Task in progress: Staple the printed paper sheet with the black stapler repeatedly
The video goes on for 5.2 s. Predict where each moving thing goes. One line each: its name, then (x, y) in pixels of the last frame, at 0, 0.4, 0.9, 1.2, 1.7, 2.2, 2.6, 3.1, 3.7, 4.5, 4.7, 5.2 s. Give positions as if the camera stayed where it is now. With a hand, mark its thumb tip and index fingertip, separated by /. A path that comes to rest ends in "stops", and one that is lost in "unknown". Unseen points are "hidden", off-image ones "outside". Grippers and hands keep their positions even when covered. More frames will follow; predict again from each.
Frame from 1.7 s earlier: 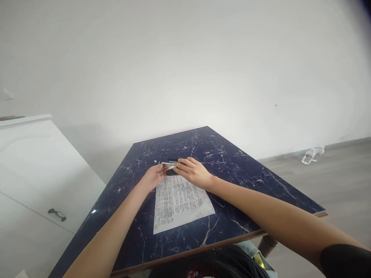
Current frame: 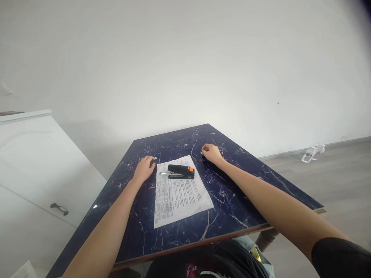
left hand: (155, 164)/(157, 159) (153, 165)/(159, 162) (155, 168)/(156, 169) (156, 167)/(157, 168) (167, 168)/(168, 168) (168, 175)/(168, 172) (167, 176)/(167, 175) (166, 176)/(167, 175) (167, 175)/(167, 175) (167, 176)/(167, 175) (163, 176)/(163, 176) (170, 174)/(168, 171)
right hand: (205, 151)/(202, 151) (206, 154)/(201, 153) (206, 156)/(200, 154) (206, 156)/(200, 154) (206, 156)/(200, 155) (205, 156)/(200, 155) (205, 156)/(200, 155) (205, 156)/(200, 155) (205, 156)/(199, 155) (205, 156)/(199, 156) (204, 156)/(200, 156) (179, 161)/(176, 168)

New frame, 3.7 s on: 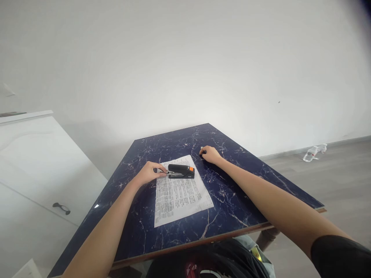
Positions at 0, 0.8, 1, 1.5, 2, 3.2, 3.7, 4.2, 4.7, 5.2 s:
black stapler: (181, 171) (181, 171) (181, 171) (183, 172) (181, 172) (197, 162) (200, 166) (198, 169) (196, 170) (194, 175)
printed paper sheet: (181, 192) (181, 192) (181, 192) (181, 192) (181, 192) (175, 192) (173, 194) (166, 197) stops
left hand: (167, 175)/(167, 174) (167, 175)/(167, 175) (163, 176)/(163, 175) (170, 174)/(169, 170) (167, 177)/(169, 174) (167, 168)/(167, 163) (168, 171)/(168, 162) (184, 188)/(190, 173) stops
right hand: (205, 156)/(200, 155) (205, 156)/(200, 155) (205, 156)/(200, 155) (179, 161)/(176, 168) (176, 166)/(178, 171) (194, 165)/(193, 164) (195, 171)/(193, 168) (193, 173)/(192, 170) (191, 177)/(188, 175) (181, 158)/(181, 165)

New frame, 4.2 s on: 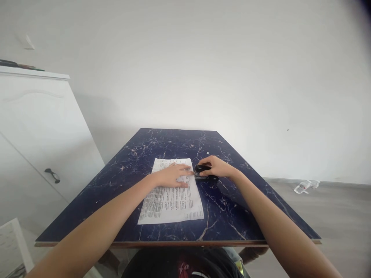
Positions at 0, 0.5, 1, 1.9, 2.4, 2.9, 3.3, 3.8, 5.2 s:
black stapler: (205, 172) (203, 173) (200, 177) (199, 175) (181, 174) (217, 184) (227, 181) (198, 176) (142, 175)
printed paper sheet: (172, 191) (170, 190) (170, 189) (169, 187) (167, 188) (209, 189) (216, 186) (187, 181) (137, 182)
left hand: (189, 187)/(196, 174) (190, 188)/(195, 176) (190, 189)/(193, 175) (188, 187)/(192, 167) (171, 148)/(171, 160) (174, 151)/(173, 165) (173, 151)/(173, 164) (150, 140)/(154, 153) (122, 145)/(140, 153)
right hand: (200, 174)/(199, 172) (198, 178)/(194, 175) (192, 157)/(189, 164) (197, 183)/(196, 177) (178, 176)/(186, 176) (213, 186)/(217, 186) (221, 151)/(216, 156) (181, 155)/(186, 149) (147, 177)/(141, 170)

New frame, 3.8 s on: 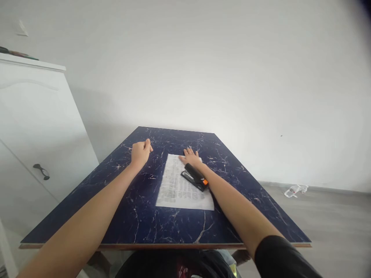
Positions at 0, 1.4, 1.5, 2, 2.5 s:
black stapler: (195, 177) (139, 174) stops
printed paper sheet: (184, 181) (134, 182) stops
left hand: (150, 139)/(153, 152) (120, 143)/(138, 151) (121, 143)/(136, 152) (112, 146)/(122, 147) (109, 150)/(118, 145)
right hand: (179, 155)/(184, 150) (144, 177)/(138, 169) (146, 167)/(143, 162) (142, 149)/(140, 148) (120, 139)/(121, 140)

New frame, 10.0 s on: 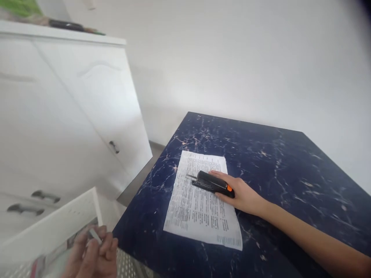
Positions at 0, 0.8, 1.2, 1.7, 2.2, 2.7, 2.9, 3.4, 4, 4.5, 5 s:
black stapler: (214, 185) (276, 214) (279, 216) (274, 213) (280, 209) stops
strip of staples: (95, 236) (226, 168) (209, 161) (195, 156) stops
left hand: (93, 238)/(95, 228) (228, 172)/(222, 181) (197, 153)/(192, 155) (191, 157)/(189, 152) (248, 183)/(246, 181) (261, 198)/(263, 196) (258, 189)/(259, 184) (255, 202)/(255, 196) (258, 201)/(257, 198) stops
right hand: (217, 192)/(209, 175) (284, 229)/(268, 198) (287, 230)/(272, 201) (282, 225)/(270, 207) (289, 222)/(277, 202) (291, 221)/(280, 204) stops

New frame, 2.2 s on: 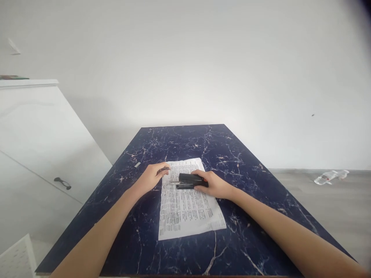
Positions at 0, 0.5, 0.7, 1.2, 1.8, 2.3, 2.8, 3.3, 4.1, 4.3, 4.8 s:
left hand: (168, 171)/(172, 170) (177, 178)/(182, 177) (174, 172)/(179, 169) (178, 183)/(179, 179) (179, 182)/(180, 180) (179, 181)/(180, 179) (178, 183)/(179, 181) (179, 183)/(180, 182) (179, 183)/(180, 182) (179, 182)/(180, 182) (177, 185)/(180, 183)

